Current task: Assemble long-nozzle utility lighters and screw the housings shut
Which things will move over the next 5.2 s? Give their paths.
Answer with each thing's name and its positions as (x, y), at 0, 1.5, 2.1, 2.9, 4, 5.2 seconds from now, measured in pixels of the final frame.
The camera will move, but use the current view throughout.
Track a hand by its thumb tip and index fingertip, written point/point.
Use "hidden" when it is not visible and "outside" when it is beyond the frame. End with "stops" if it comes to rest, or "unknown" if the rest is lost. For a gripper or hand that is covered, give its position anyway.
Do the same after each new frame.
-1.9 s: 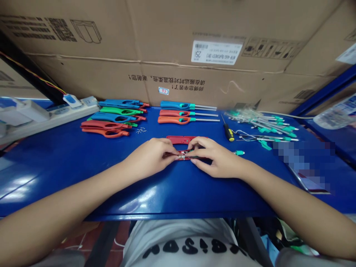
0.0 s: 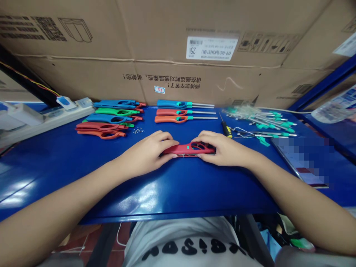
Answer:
red lighter housing cover: (188, 148) (188, 151) (187, 151) (187, 150) (187, 147) (189, 139)
red lighter body with nozzle and green trigger: (187, 155) (187, 155) (187, 154) (187, 153) (186, 150) (189, 141)
left hand: (177, 155)/(180, 148) (180, 158)/(182, 149) (175, 156)/(179, 149) (174, 158)/(177, 148) (179, 154)/(179, 147) (177, 147)/(175, 141)
right hand: (202, 155)/(191, 146) (201, 158)/(194, 148) (198, 158)/(190, 148) (199, 156)/(191, 146) (196, 152)/(194, 149) (207, 144)/(211, 144)

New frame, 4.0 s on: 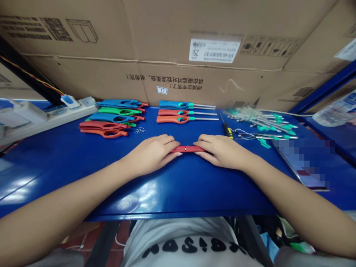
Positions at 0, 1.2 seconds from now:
red lighter housing cover: (188, 148) (190, 139)
red lighter body with nozzle and green trigger: (187, 151) (190, 142)
right hand: (197, 153)/(195, 149) (209, 144)/(212, 145)

